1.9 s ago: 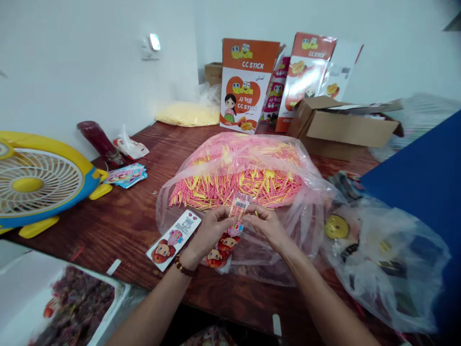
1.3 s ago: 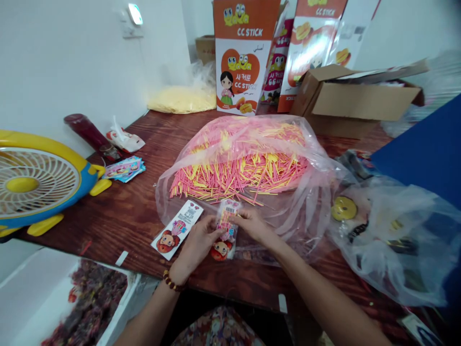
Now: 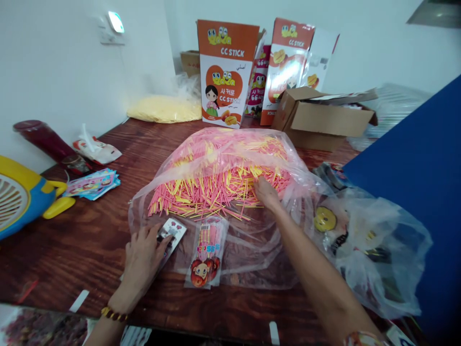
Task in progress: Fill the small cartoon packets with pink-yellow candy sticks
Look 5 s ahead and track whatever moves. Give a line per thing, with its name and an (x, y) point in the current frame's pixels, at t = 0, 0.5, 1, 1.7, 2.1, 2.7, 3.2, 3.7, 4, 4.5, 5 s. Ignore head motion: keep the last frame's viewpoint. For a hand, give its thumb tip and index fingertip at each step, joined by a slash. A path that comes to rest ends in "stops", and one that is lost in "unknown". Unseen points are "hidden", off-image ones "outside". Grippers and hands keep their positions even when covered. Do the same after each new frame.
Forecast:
small cartoon packet: (160, 248) (161, 247) (160, 251) (157, 253) (157, 254) (153, 256) (150, 255) (197, 266) (204, 272) (210, 266) (215, 259)
bunch of yellow candy sticks: hidden (259, 188) (256, 210) (259, 208) (259, 212) (258, 217) (256, 221) (244, 216) (228, 226) (257, 215) (236, 231)
left hand: (167, 235)/(162, 226) (167, 234)/(164, 226) (164, 230)/(162, 229) (158, 230)/(157, 230) (157, 230)/(155, 228) (154, 230)/(152, 230) (152, 228)/(151, 224) (209, 235)/(203, 238) (219, 239)/(214, 247) (221, 240)/(217, 254) (223, 237)/(223, 245)
right hand: (256, 184)/(254, 184) (256, 190)/(259, 192) (252, 209)/(253, 208) (255, 206)/(255, 209) (259, 224)/(254, 226) (253, 216)/(253, 215) (254, 216)/(252, 213) (238, 220)/(236, 221) (226, 230)/(227, 236) (258, 206)/(254, 204) (236, 224)/(229, 219)

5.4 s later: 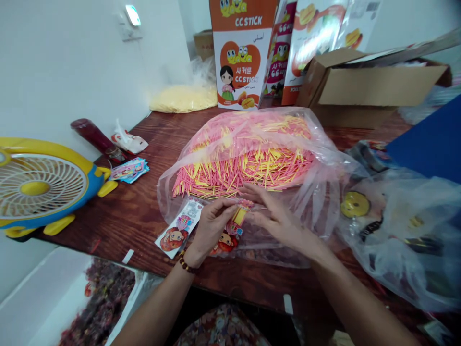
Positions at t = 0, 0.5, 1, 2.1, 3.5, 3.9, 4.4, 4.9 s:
small cartoon packet: (232, 228) (235, 223) (215, 236) stops
small cartoon packet: (180, 228) (180, 228) (180, 228) (183, 223) (179, 225) (189, 227) (232, 234) (229, 245)
bunch of yellow candy sticks: (241, 214) (241, 209) (218, 222) stops
bunch of pink-yellow candy sticks: hidden hidden hidden hidden (277, 189) (277, 191) (270, 190) (251, 205)
left hand: (237, 208)/(239, 208) (233, 201)/(238, 199) (207, 212)/(209, 205) (185, 209)/(183, 207) (180, 205)/(178, 204) (191, 207)/(186, 205) (241, 214)/(237, 219) (242, 219)/(232, 230)
right hand: (248, 213)/(241, 195) (251, 200)/(252, 202) (227, 209)/(229, 212) (275, 180)/(275, 180) (274, 186)/(273, 185) (272, 189)/(270, 190) (263, 194)/(261, 198) (252, 209)/(250, 212)

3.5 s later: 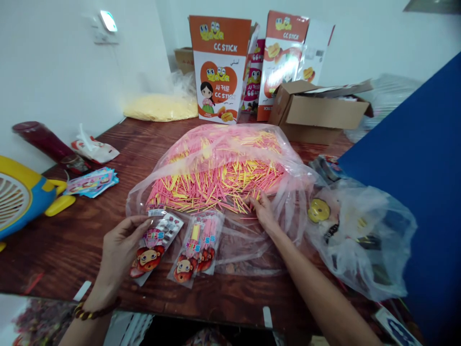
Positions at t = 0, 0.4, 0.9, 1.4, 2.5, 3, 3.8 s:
small cartoon packet: (151, 245) (162, 247) (209, 251) (208, 262) (213, 254) (219, 242) (208, 227)
bunch of pink-yellow candy sticks: (254, 199) (254, 200) (247, 201) (229, 216) (244, 211) (227, 228) (214, 215)
left hand: (153, 222)/(150, 220) (165, 224)/(160, 221) (219, 227)/(216, 233) (221, 233)/(210, 245) (220, 231)/(218, 244) (222, 224)/(225, 228) (206, 213)/(211, 209)
right hand: (251, 196)/(251, 195) (249, 199)/(248, 200) (240, 206)/(238, 210) (230, 221)/(228, 225) (240, 206)/(235, 207) (232, 204)/(219, 208) (221, 218)/(219, 221)

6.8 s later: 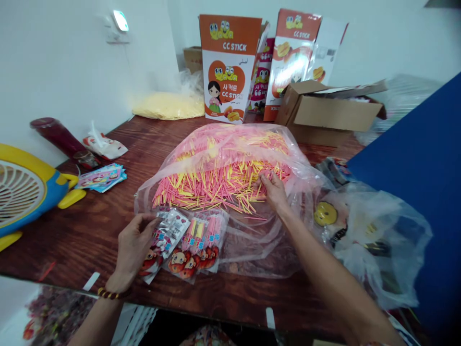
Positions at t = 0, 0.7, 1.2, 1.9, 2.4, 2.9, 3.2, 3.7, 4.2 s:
small cartoon packet: (156, 245) (155, 243) (154, 240) (212, 255) (159, 241) (204, 252) (213, 250) (219, 250) (220, 244)
bunch of mostly pink candy sticks: (267, 177) (263, 198) (260, 200) (236, 210) (235, 210) (229, 216) (250, 206) (253, 205) (238, 215)
left hand: (159, 220)/(157, 221) (158, 217)/(158, 219) (155, 217)/(156, 212) (216, 224)/(213, 234) (165, 211)/(170, 206) (220, 230)/(213, 237) (224, 231)/(217, 242) (226, 231)/(222, 243) (226, 226)/(226, 232)
right hand: (260, 176)/(260, 179) (256, 198)/(254, 199) (254, 198)/(253, 199) (234, 215)/(233, 219) (230, 215)/(228, 218) (227, 220)/(228, 225) (243, 207)/(242, 212) (254, 196)/(247, 199) (235, 209)/(227, 203)

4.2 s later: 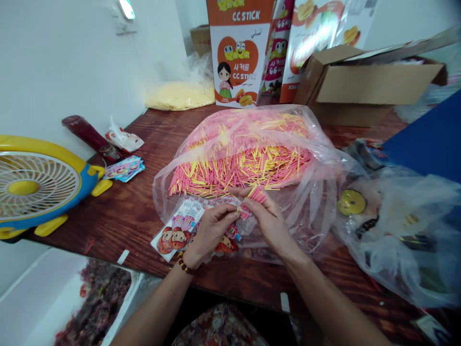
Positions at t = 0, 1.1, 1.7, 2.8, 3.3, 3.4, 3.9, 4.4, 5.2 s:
small cartoon packet: (233, 230) (233, 219) (231, 218) (209, 226) stops
small cartoon packet: (181, 229) (181, 229) (181, 229) (181, 229) (183, 228) (183, 228) (175, 227) (170, 226) (179, 225)
small cartoon packet: hidden hidden hidden hidden hidden hidden hidden (191, 241) (202, 257)
bunch of mostly pink candy sticks: (251, 202) (239, 204) (234, 202) (211, 217) stops
left hand: (240, 213)/(240, 219) (234, 197)/(237, 195) (241, 208)/(240, 210) (194, 217)/(193, 210) (183, 212)/(176, 206) (182, 211)/(177, 207) (175, 211)/(171, 210) (172, 206)/(167, 205) (177, 207)/(173, 206)
right hand: (248, 195)/(240, 189) (249, 192)/(251, 197) (237, 204)/(240, 206) (242, 201)/(245, 207) (272, 180)/(270, 179) (270, 181)/(269, 178) (269, 177)/(268, 177) (265, 168)/(266, 173) (266, 182)/(269, 185)

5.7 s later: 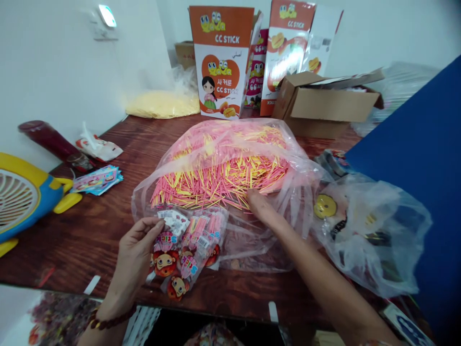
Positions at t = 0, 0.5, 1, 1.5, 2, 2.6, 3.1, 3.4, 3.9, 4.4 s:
small cartoon packet: (165, 247) (164, 251) (186, 253) (212, 262) (237, 260) (230, 261) (241, 256) (237, 255) (237, 251) (245, 245)
bunch of pink-yellow candy sticks: hidden (259, 191) (263, 195) (262, 196) (260, 200) (248, 207) (268, 200) (270, 202) (259, 208) (245, 218)
left hand: (164, 224)/(159, 222) (164, 227)/(159, 225) (171, 228)/(166, 224) (196, 228)/(191, 226) (229, 227)/(223, 234) (228, 230)/(223, 244) (231, 230)/(233, 238) (232, 230)/(235, 238) (232, 227)/(236, 230) (236, 216)/(238, 216)
right hand: (249, 197)/(245, 199) (255, 189)/(256, 190) (257, 195)/(258, 195) (256, 195)/(255, 195) (255, 198)/(253, 198) (245, 210)/(245, 217) (270, 190)/(264, 190) (270, 193)/(266, 193) (256, 202)/(250, 202) (253, 200)/(241, 195)

